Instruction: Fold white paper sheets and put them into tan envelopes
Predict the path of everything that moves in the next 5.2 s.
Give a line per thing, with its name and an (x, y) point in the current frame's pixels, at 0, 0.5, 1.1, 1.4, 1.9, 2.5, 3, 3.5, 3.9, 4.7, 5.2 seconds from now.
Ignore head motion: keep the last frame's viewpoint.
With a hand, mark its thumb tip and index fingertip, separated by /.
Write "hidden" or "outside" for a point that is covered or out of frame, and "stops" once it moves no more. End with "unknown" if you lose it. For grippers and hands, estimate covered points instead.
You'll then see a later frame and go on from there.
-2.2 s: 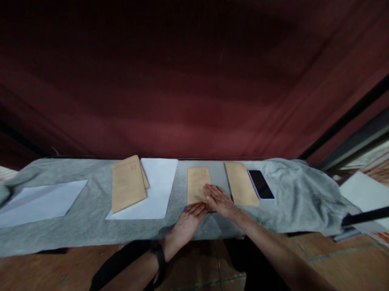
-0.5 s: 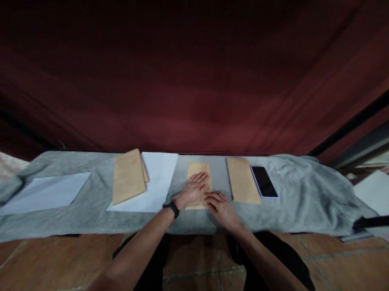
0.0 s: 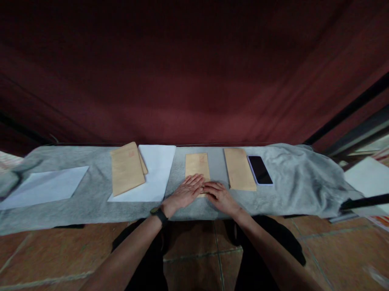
tan envelope: (198, 173) (198, 173) (197, 173) (198, 173) (198, 173) (198, 174) (199, 171) (208, 168) (200, 171) stops
left hand: (202, 189)/(205, 180) (201, 182)/(204, 177) (203, 176)/(207, 171) (202, 198)/(203, 187) (201, 213)/(200, 196) (190, 203)/(190, 193) (194, 188)/(189, 176) (205, 184)/(198, 176) (193, 189)/(190, 178) (208, 165)/(209, 157) (210, 177)/(211, 168)
right hand: (207, 195)/(200, 190) (207, 194)/(201, 191) (207, 195)/(202, 191) (207, 195)/(201, 190) (203, 209)/(199, 196) (210, 203)/(208, 194) (203, 197)/(204, 189) (209, 182)/(205, 190) (207, 191)/(202, 193) (202, 204)/(199, 190) (209, 193)/(203, 193)

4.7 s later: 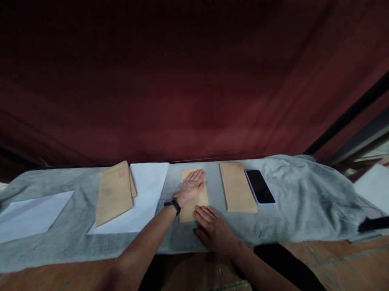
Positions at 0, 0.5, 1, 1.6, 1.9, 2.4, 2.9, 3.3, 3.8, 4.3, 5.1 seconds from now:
left hand: (203, 183)/(205, 174) (205, 198)/(206, 186) (207, 210)/(210, 196) (208, 243)/(209, 221) (209, 247)/(210, 222) (206, 255)/(207, 228) (196, 212)/(201, 201) (207, 186)/(207, 176) (209, 197)/(208, 184) (209, 211)/(211, 197) (213, 260)/(215, 224)
right hand: (196, 232)/(192, 214) (204, 218)/(197, 219) (212, 203)/(206, 204) (201, 206)/(196, 200) (201, 208)/(195, 198) (199, 216)/(192, 203) (195, 243)/(193, 219) (197, 238)/(189, 230) (201, 224)/(197, 233) (209, 212)/(207, 230) (199, 203)/(197, 191)

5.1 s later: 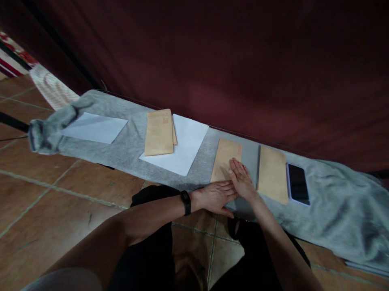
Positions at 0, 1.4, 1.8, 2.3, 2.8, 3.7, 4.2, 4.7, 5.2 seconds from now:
left hand: (235, 218)/(244, 195) (225, 212)/(236, 204) (228, 181)/(232, 172) (243, 162)/(244, 152) (238, 177)/(242, 167) (237, 212)/(239, 189) (239, 206)/(239, 189) (232, 180)/(233, 184) (237, 177)/(238, 166)
right hand: (231, 172)/(230, 161) (230, 195)/(231, 178) (228, 205)/(230, 185) (227, 202)/(230, 184) (233, 198)/(227, 184) (232, 167)/(233, 158) (232, 163)/(236, 154) (234, 180)/(234, 167) (221, 195)/(226, 183)

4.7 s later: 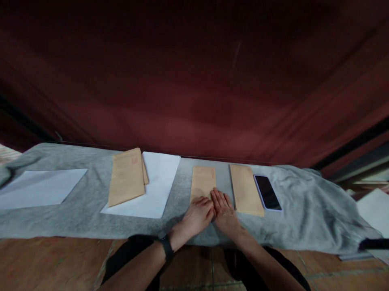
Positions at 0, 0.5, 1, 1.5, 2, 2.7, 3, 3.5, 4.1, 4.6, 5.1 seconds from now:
left hand: (211, 208)/(213, 212) (215, 204)/(215, 190) (219, 188)/(217, 178) (217, 197)/(218, 184) (219, 218)/(222, 203) (224, 251)/(219, 218) (221, 250)/(215, 218) (214, 206)/(214, 195) (216, 190)/(217, 181) (215, 207)/(217, 195) (222, 240)/(221, 215)
right hand: (214, 207)/(211, 193) (205, 229)/(208, 213) (204, 231)/(206, 213) (218, 224)/(211, 224) (222, 203)/(218, 209) (214, 209)/(210, 196) (215, 213)/(212, 198) (215, 215)/(210, 203) (215, 220)/(208, 215) (218, 218)/(212, 222) (218, 209)/(211, 205)

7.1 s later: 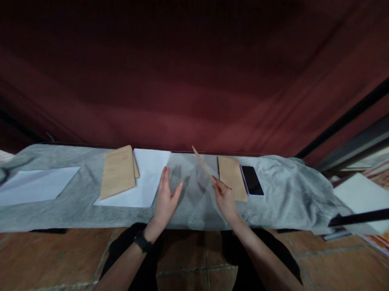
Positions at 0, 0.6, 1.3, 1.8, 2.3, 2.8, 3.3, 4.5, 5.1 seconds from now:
tan envelope: (207, 170) (191, 172) (194, 177) (192, 177) (192, 178) (192, 180) (193, 178) (194, 176) (227, 170)
left hand: (183, 185)/(175, 173) (192, 186)/(192, 184) (202, 206)/(205, 193) (205, 224)/(205, 199) (202, 228)/(201, 199) (199, 228)/(197, 201) (195, 224)/(191, 198) (190, 196)/(184, 177) (192, 190)/(192, 180)
right hand: (212, 185)/(207, 181) (202, 190)/(201, 193) (205, 194)/(202, 198) (204, 196)/(201, 191) (199, 212)/(200, 194) (200, 213)/(203, 194) (200, 213)/(204, 194) (197, 202)/(196, 189) (233, 184)/(233, 190)

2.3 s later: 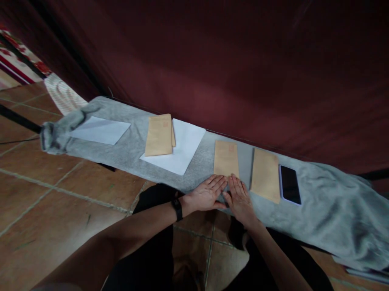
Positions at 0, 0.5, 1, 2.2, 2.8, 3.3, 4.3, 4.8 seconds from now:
tan envelope: (226, 161) (225, 162) (227, 161) (227, 159) (268, 164) hidden (267, 173) (271, 172)
left hand: (227, 209)/(231, 183) (225, 208)/(226, 184) (220, 203)/(220, 179) (220, 177)/(217, 157) (226, 172)/(224, 163) (224, 175)/(226, 171) (233, 176)/(235, 171) unknown
right hand: (225, 194)/(229, 178) (225, 195)/(232, 179) (226, 195)/(233, 179) (224, 185)/(226, 172) (271, 181)/(267, 186) unknown

